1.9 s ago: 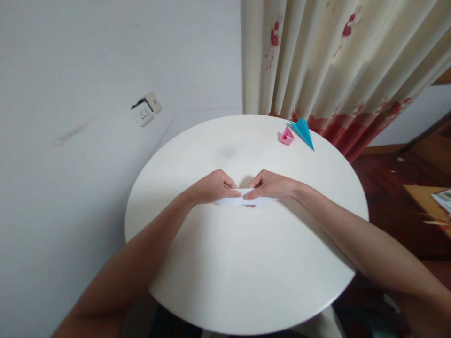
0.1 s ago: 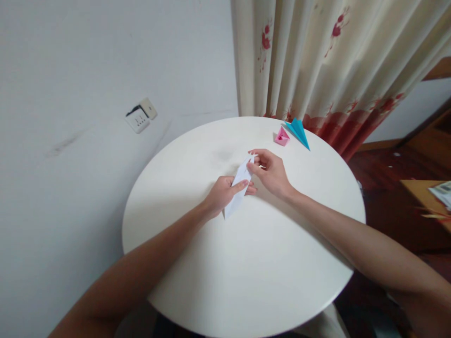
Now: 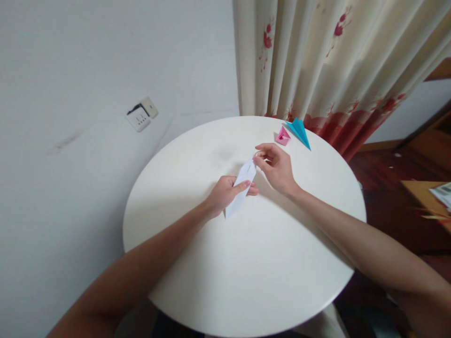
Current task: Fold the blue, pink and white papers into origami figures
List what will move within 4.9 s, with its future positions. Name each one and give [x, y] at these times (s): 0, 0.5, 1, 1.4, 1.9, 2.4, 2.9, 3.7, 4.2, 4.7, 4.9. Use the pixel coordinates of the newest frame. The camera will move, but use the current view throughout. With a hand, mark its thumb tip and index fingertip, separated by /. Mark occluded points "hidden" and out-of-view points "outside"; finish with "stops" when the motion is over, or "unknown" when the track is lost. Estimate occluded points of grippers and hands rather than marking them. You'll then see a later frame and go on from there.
white origami paper crane: [241, 185] [239, 185] [239, 185] [239, 184] [242, 177] [245, 173] [245, 172] [242, 172] [241, 168] [243, 180] [241, 183]
left hand: [253, 182]/[254, 186] [252, 180]/[253, 185] [251, 179]/[253, 184] [250, 178]/[253, 184] [244, 174]/[244, 180] [237, 171]/[242, 169] [240, 175]/[243, 167] [240, 171]/[231, 168] [241, 172]/[240, 162] [242, 171]/[242, 174] [241, 170]/[240, 174]
right hand: [254, 158]/[254, 152] [253, 160]/[255, 164] [258, 151]/[250, 161] [244, 167]/[248, 177] [246, 165]/[252, 163] [248, 165]/[248, 166] [252, 172]/[246, 167] [246, 169]/[256, 165] [243, 172]/[240, 164] [242, 171]/[246, 176] [240, 171]/[246, 179]

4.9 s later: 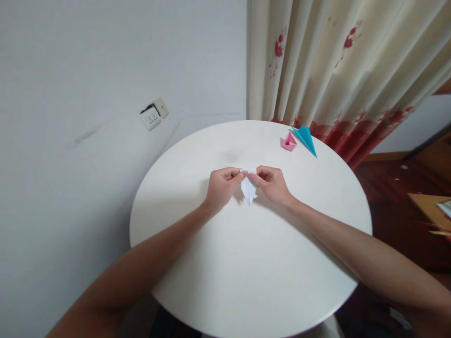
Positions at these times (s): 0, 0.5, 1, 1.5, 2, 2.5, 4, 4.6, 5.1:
white origami paper crane: [248, 185] [249, 184] [248, 165] [247, 165] [249, 164] [248, 168] [248, 172] stops
left hand: [249, 172]/[247, 176] [250, 176]/[245, 170] [243, 173]/[244, 178] [249, 172]/[243, 167] [246, 172]/[246, 171] [248, 174]/[241, 169] [249, 172]/[246, 177] stops
right hand: [248, 173]/[253, 182] [251, 174]/[250, 171] [252, 172]/[253, 177] [251, 172]/[257, 165] [255, 171]/[252, 172] [251, 175]/[257, 161] [251, 173]/[253, 178] stops

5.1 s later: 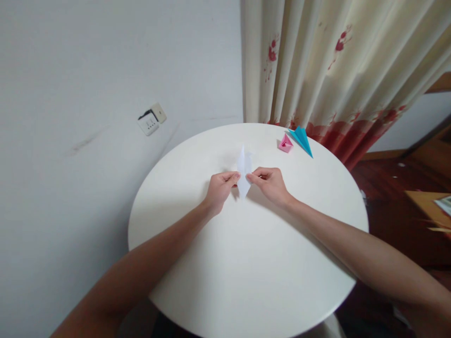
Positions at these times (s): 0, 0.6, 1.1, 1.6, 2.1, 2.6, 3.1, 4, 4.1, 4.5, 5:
white origami paper crane: [244, 175] [252, 188] [257, 168] [265, 132] [238, 155] [234, 164] [237, 166] [261, 150] [260, 147] [261, 148] [264, 146]
left hand: [243, 174]/[244, 179] [252, 185]/[254, 191] [229, 167]/[233, 170] [230, 168]/[235, 172] [231, 165]/[234, 164] [229, 166]/[231, 163] [232, 169]/[234, 168] [230, 166]/[236, 170] stops
right hand: [247, 175]/[249, 182] [254, 183]/[252, 185] [265, 157]/[267, 160] [271, 123]/[274, 125] [245, 146]/[246, 147] [236, 155]/[238, 158] [240, 167]/[241, 158] [271, 150]/[265, 145] [273, 150]/[268, 145] [267, 144]/[266, 141] [278, 135]/[274, 134]

